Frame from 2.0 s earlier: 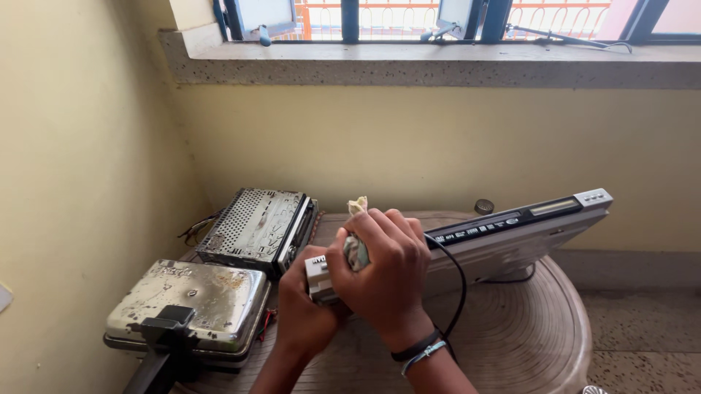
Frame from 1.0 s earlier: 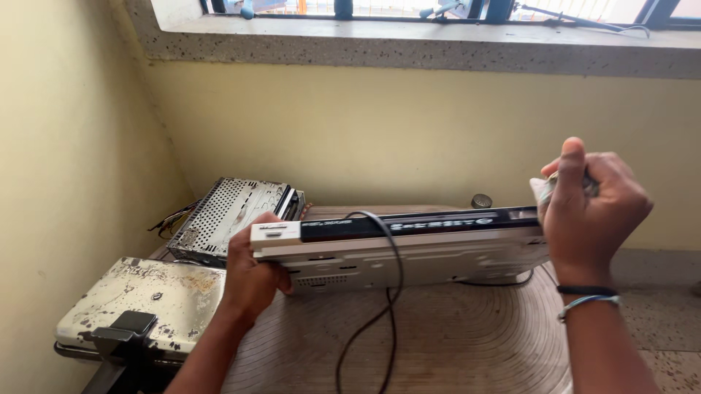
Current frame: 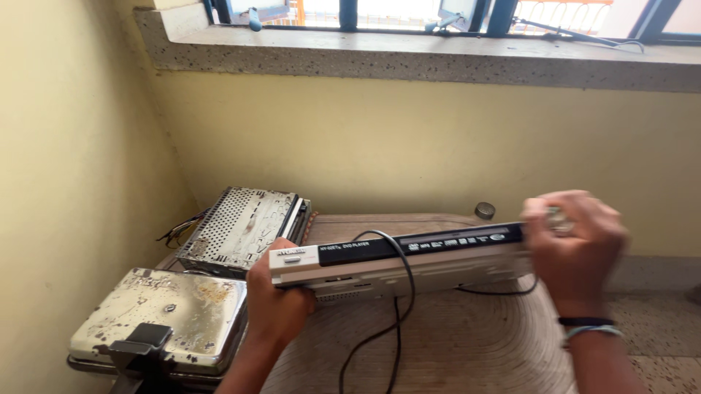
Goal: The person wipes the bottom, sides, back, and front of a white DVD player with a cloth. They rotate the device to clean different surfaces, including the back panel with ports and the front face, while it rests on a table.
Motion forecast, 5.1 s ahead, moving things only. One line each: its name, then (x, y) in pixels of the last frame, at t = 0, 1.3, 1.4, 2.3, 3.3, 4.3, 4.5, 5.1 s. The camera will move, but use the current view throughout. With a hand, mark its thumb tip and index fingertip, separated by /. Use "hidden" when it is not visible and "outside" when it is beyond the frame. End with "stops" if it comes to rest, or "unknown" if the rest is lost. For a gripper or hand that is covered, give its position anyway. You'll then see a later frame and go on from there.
white DVD player with black cord: (427, 262) (438, 260) (441, 259) (429, 258) (440, 257) (421, 255) stops
crumpled pale cloth: (559, 220) (523, 226) (519, 230) (566, 226) (623, 223) (604, 231) (577, 233) (600, 235)
left hand: (302, 279)/(304, 272) (302, 288)/(300, 272) (302, 290)/(303, 271) (304, 296)/(303, 273) (306, 299)/(305, 270) (281, 267)/(290, 249) (279, 263)/(288, 250) (283, 267)/(289, 256)
right hand: (545, 197)/(546, 211) (510, 205)/(504, 209) (504, 217)/(502, 219) (556, 207)/(551, 210) (611, 211)/(601, 210) (590, 216)/(579, 221) (566, 214)/(558, 219) (585, 221)/(576, 231)

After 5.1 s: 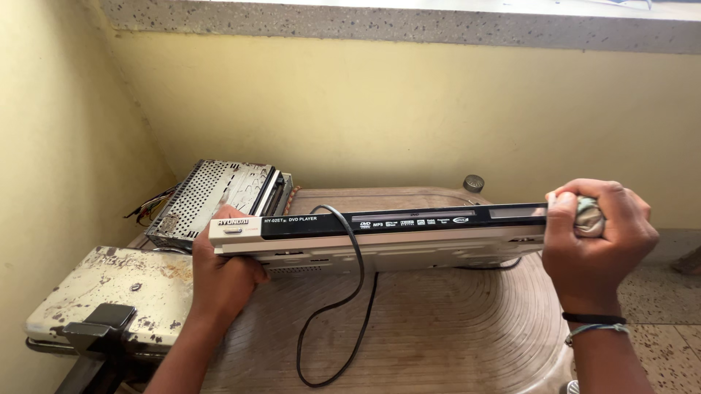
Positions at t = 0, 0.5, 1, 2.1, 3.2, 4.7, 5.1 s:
crumpled pale cloth: (587, 216) (552, 220) (433, 231) (464, 212) (484, 209) (535, 208) (436, 217)
right hand: (573, 200)/(562, 210) (545, 195)/(532, 201) (429, 204)/(420, 203) (455, 183)/(442, 191) (477, 186)/(461, 190) (525, 195)/(526, 204) (427, 203)/(425, 196)

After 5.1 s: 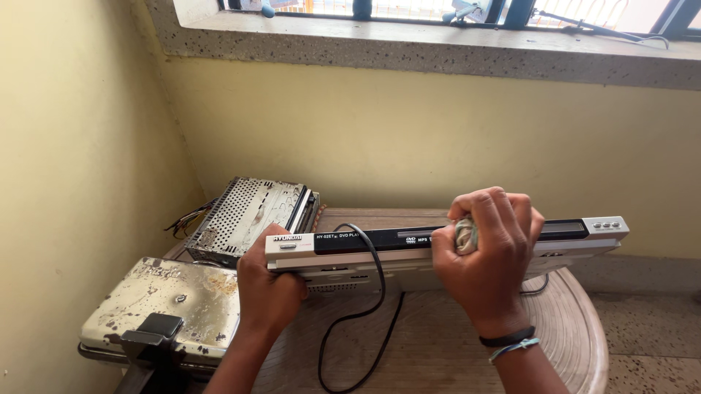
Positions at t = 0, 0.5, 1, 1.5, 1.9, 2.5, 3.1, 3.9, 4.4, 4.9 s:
white DVD player with black cord: (442, 256) (445, 259) (457, 261) (444, 259) (447, 258) (444, 256) (454, 256) (451, 254) (445, 248) (449, 253)
crumpled pale cloth: (467, 235) (501, 225) (387, 257) (601, 228) (492, 242) (611, 237) (430, 261) (432, 247) (426, 230) (454, 239)
left hand: (292, 266)/(300, 258) (291, 259)/(295, 255) (295, 262)/(302, 258) (290, 267)/(296, 263) (294, 266)/(299, 260) (295, 271)/(299, 260) (291, 273)/(303, 260) (292, 268)/(301, 258) (307, 273)/(284, 227) (328, 272)/(322, 225)
right hand: (457, 222)/(456, 216) (495, 216)/(489, 211) (373, 243)/(370, 241) (582, 220)/(575, 225) (484, 219)/(478, 224) (598, 231)/(585, 225) (422, 238)/(412, 236) (426, 228)/(419, 225) (413, 212)/(413, 213) (439, 217)/(437, 223)

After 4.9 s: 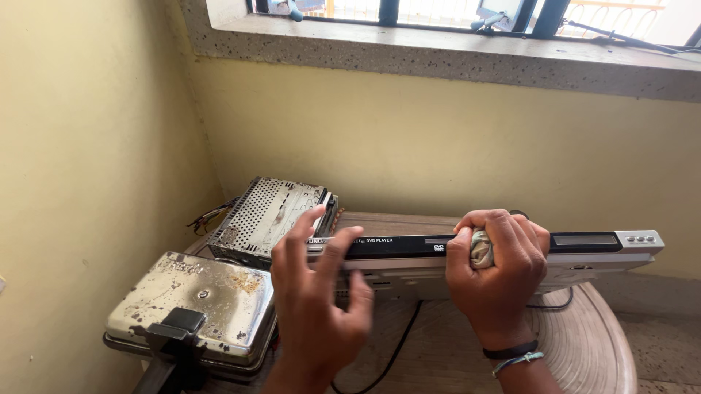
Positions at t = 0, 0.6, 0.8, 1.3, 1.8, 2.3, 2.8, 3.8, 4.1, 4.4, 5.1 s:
crumpled pale cloth: (481, 248) (468, 241) (392, 249) (333, 258) (449, 230) (338, 243) (411, 225) (364, 240) (294, 249) (412, 227) (457, 228)
left hand: (353, 276)/(350, 229) (330, 280)/(317, 245) (333, 279)/(317, 243) (332, 252)/(317, 248) (330, 268)/(321, 246) (343, 262)/(325, 255) (309, 264)/(314, 244) (323, 249)/(321, 249) (341, 248)/(309, 219) (310, 262)/(312, 245) (308, 265)/(316, 237)
right hand: (466, 225)/(464, 232) (457, 220)/(455, 223) (381, 229)/(384, 227) (314, 250)/(317, 238) (438, 214)/(435, 214) (326, 228)/(339, 221) (399, 206)/(398, 206) (346, 219)/(347, 215) (270, 237)/(273, 232) (389, 204)/(400, 208) (431, 201)/(451, 207)

